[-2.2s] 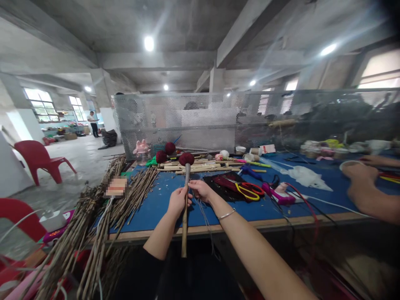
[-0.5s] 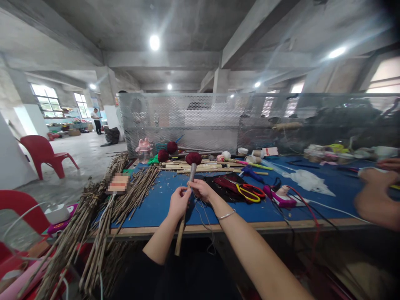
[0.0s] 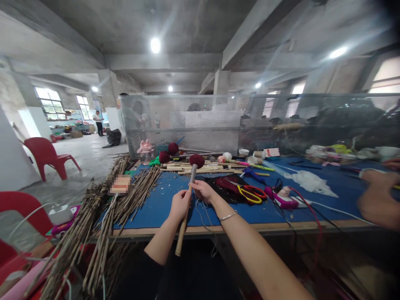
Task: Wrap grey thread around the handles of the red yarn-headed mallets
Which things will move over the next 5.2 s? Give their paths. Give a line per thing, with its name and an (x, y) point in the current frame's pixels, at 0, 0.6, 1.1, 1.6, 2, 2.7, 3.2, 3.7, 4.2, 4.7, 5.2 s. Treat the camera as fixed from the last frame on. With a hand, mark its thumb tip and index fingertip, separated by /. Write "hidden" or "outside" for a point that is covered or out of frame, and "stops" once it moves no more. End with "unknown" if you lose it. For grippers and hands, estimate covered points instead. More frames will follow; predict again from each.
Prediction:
left hand: (193, 190)/(191, 193) (192, 189)/(192, 195) (192, 190)/(191, 196) (192, 190)/(191, 196) (193, 192)/(190, 197) (191, 189)/(191, 196) (191, 190)/(182, 185) stops

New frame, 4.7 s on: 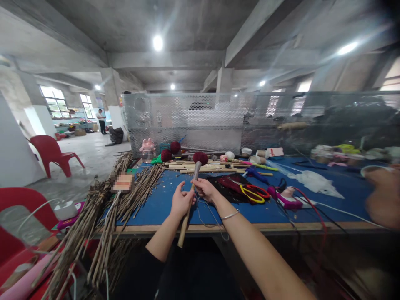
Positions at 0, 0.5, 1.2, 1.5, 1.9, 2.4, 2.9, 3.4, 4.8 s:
red yarn-headed wooden mallet: (192, 193) (191, 193) (191, 194) (191, 196) (189, 196) (189, 197) (190, 195) (191, 197) (174, 201)
left hand: (195, 188)/(185, 182) (196, 190)/(186, 184) (193, 187)/(186, 184) (194, 189)/(189, 186) (194, 193)/(191, 185) (194, 192)/(190, 187) (194, 188)/(193, 191) (193, 188)/(187, 184) (177, 189)/(179, 192)

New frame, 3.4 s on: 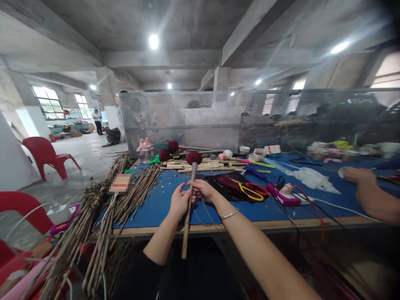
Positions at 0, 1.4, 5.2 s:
red yarn-headed wooden mallet: (190, 197) (172, 201) (174, 194)
grey thread: (208, 212) hidden (215, 204)
left hand: (192, 188)/(186, 183) (175, 190)/(178, 192) (176, 190)/(179, 195)

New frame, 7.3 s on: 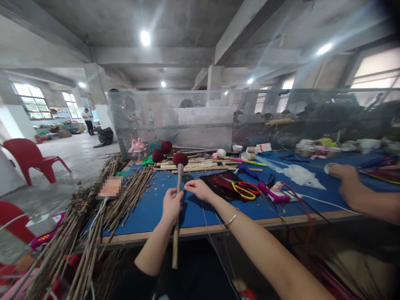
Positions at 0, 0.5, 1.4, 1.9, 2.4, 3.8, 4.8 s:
red yarn-headed wooden mallet: (178, 198) (177, 201) (181, 201) (183, 201) (184, 200) (185, 205) (186, 205)
grey thread: (204, 217) (207, 223) (208, 222) (208, 224) stops
left hand: (185, 192)/(179, 192) (183, 192)/(178, 192) (182, 190)/(182, 190) (188, 194)/(182, 194) (188, 194)/(184, 194) (187, 195)/(187, 200) (188, 195)/(188, 203)

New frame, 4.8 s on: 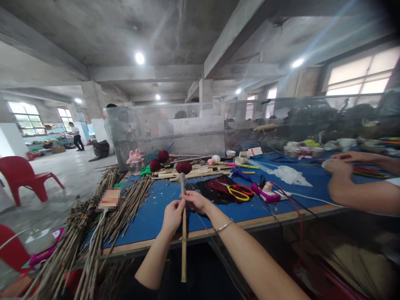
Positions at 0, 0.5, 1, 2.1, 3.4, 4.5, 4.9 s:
left hand: (185, 199)/(186, 207) (185, 200)/(184, 205) (186, 202)/(179, 198) (185, 202)/(172, 194) (184, 200)/(174, 194) (183, 200)/(176, 195) (183, 200)/(172, 193)

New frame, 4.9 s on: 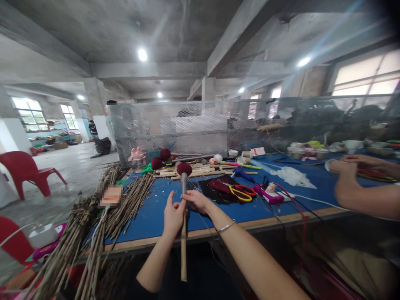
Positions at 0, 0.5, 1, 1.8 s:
left hand: (186, 199)/(174, 192) (188, 202)/(183, 199) stops

